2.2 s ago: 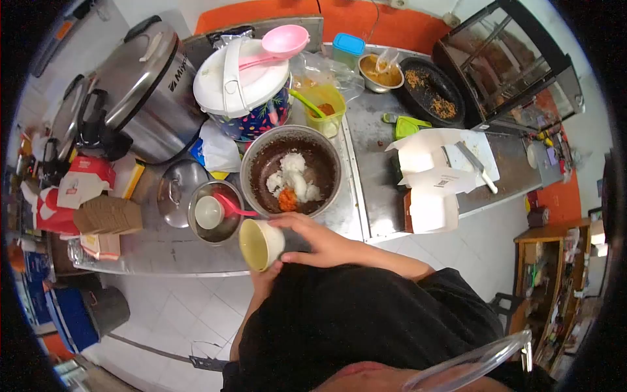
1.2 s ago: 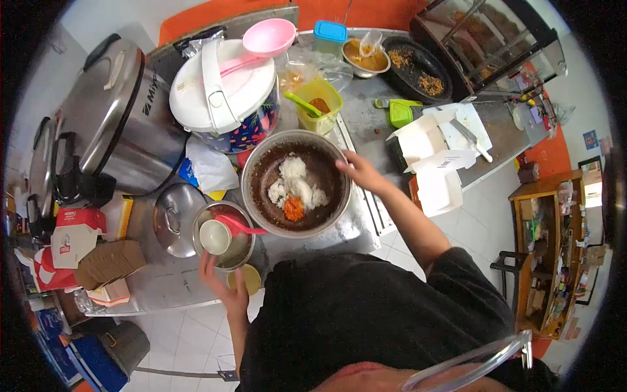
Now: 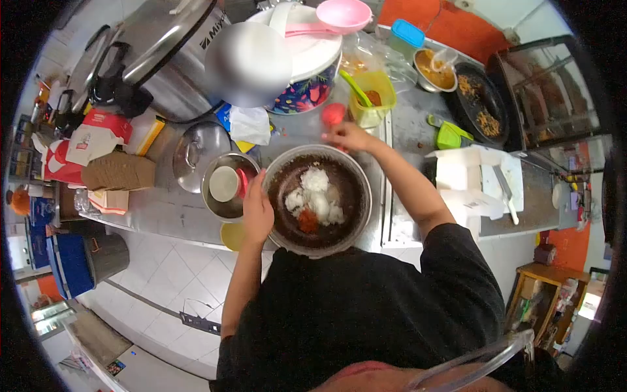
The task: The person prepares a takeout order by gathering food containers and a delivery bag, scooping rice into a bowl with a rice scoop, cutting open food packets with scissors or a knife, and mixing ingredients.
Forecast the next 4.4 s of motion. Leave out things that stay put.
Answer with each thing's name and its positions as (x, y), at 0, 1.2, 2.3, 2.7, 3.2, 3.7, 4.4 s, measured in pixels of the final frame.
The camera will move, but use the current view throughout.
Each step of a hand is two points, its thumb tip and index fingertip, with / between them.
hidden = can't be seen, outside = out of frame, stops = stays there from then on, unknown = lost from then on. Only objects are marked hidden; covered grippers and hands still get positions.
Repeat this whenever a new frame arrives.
large metal mixing pot: (316, 200) (329, 203) stops
red rice scoop: (334, 119) (335, 222) (314, 181) (302, 192) (344, 201) (318, 210) (320, 191)
left hand: (264, 193)/(264, 170) (284, 178)/(284, 169) stops
right hand: (331, 146)/(329, 139) (352, 230)/(358, 228) (333, 191)/(337, 189) (326, 204)/(329, 203) (352, 215)/(358, 211) (339, 216)/(344, 223) (334, 200)/(338, 201)

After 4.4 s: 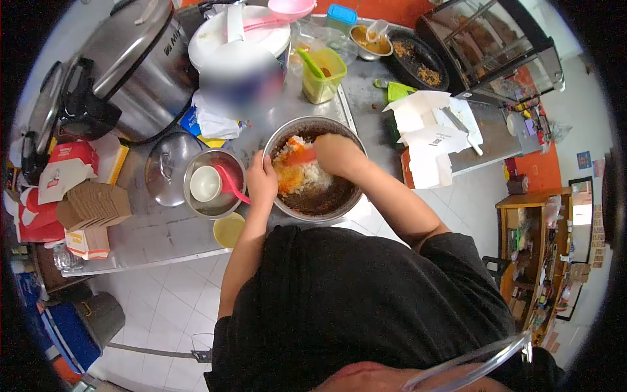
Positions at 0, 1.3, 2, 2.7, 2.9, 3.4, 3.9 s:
large metal mixing pot: (315, 169) (325, 159) stops
red rice scoop: (303, 157) (306, 169) (299, 175) (313, 145) (290, 156) (303, 143) (311, 143)
left hand: (267, 156)/(265, 150) (279, 157)/(274, 153) (273, 179)/(267, 173) (269, 156)/(265, 151) (268, 156)/(264, 151) (269, 160)/(265, 153) (273, 168)/(269, 162)
right hand: (318, 161)/(321, 163) (325, 173)/(327, 174) (321, 174)/(322, 176) (322, 150)/(324, 151) (305, 162)/(307, 162) (320, 145)/(324, 146) (326, 151)/(328, 150)

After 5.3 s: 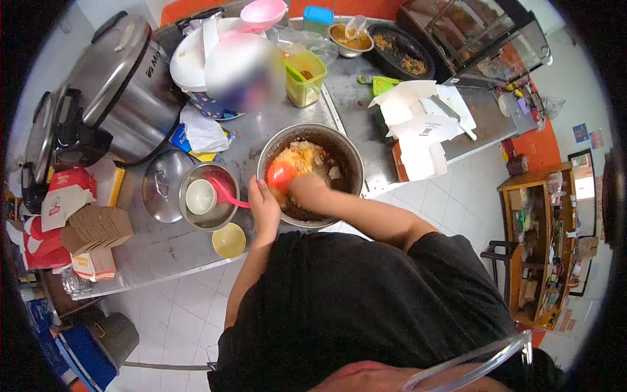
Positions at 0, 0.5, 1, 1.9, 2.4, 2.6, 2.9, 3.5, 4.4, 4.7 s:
red rice scoop: (282, 176) (324, 173) (302, 148) (300, 161) (283, 167) (312, 180) (321, 185) (291, 173) (307, 145) (296, 196)
right hand: (299, 187)/(303, 187) (327, 171)/(329, 170) (327, 167)/(328, 161) (322, 175)/(323, 175) (311, 177)/(314, 176) (324, 178)/(328, 174) (336, 188)/(337, 184) (313, 179)/(315, 180) (330, 165)/(332, 164) (315, 198)/(318, 199)

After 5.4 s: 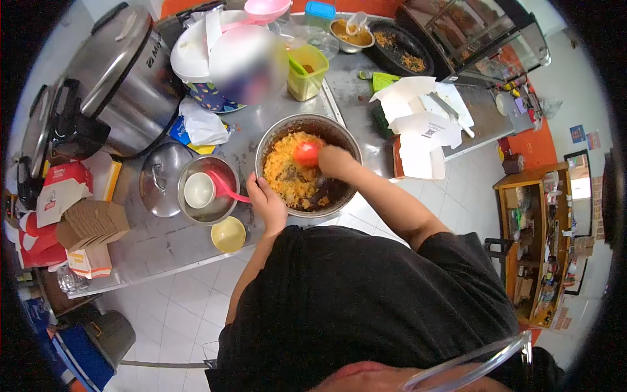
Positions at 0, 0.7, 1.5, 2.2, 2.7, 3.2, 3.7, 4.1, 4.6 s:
large metal mixing pot: (309, 166) (311, 166) (315, 160) (321, 158) (325, 160) stops
red rice scoop: (307, 154) (302, 147) (324, 179) (328, 180) (298, 162) (295, 169) (339, 154) (311, 167) (296, 173)
open paper takeout box with QR code: (421, 149) (421, 149) (426, 156) (412, 122) stops
left hand: (261, 179)/(258, 173) (264, 179)/(260, 173) (270, 180)/(265, 175) (285, 187)/(279, 183) (278, 171)/(271, 168) (279, 170)/(278, 167) (280, 172)/(278, 170) stops
right hand: (324, 161)/(325, 162) (325, 159)/(330, 157) (406, 174)/(401, 168) (347, 177)/(348, 168) (330, 165)/(329, 163) (322, 165)/(325, 164) (351, 161)/(352, 158) (334, 164)/(340, 168) (321, 175)/(323, 175)

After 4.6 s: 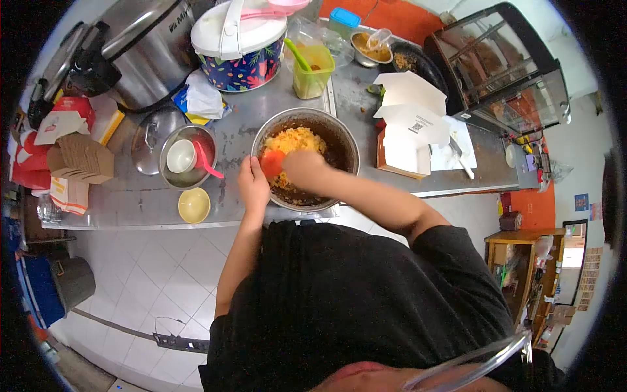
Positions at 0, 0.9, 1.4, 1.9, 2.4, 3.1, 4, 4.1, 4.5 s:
red rice scoop: (273, 163) (317, 149) (288, 152) (293, 142) (280, 185) (281, 164) (299, 133) (275, 157) (304, 140)
right hand: (297, 171)/(299, 171) (329, 164)/(331, 164) (310, 152)/(314, 158) (311, 157)/(314, 157) (305, 181)/(308, 179) (297, 167)/(299, 172) (315, 149)/(318, 148) (303, 161)/(306, 161) (325, 154)/(327, 155)

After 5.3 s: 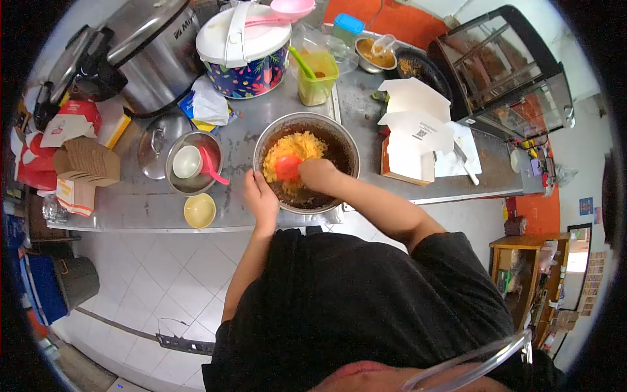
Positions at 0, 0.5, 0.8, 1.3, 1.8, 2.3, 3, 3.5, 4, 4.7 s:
small yellow bowl: (200, 211) (200, 211) (200, 211) (195, 212) (309, 160) (271, 152) (267, 154) (268, 154) (271, 152) (317, 158)
red rice scoop: (288, 168) (279, 186) (313, 190) (332, 167) (331, 148) (327, 134) (298, 154) (306, 192) (329, 187) (326, 157)
left hand: (258, 173)/(259, 170) (256, 173)/(255, 170) (257, 176)/(242, 170) (214, 212)/(176, 223) (320, 178)/(290, 141) (293, 164)/(253, 143) (289, 164)/(248, 147) (290, 163)/(248, 146) (292, 162)/(249, 142) (328, 175)/(306, 139)
right hand: (308, 174)/(310, 174) (298, 191)/(305, 188) (323, 190)/(330, 189) (352, 171)/(347, 180) (360, 170)/(359, 162) (336, 155)/(336, 156) (315, 173)/(318, 173) (323, 193)/(325, 192) (347, 190)/(349, 192) (353, 189)/(347, 165)

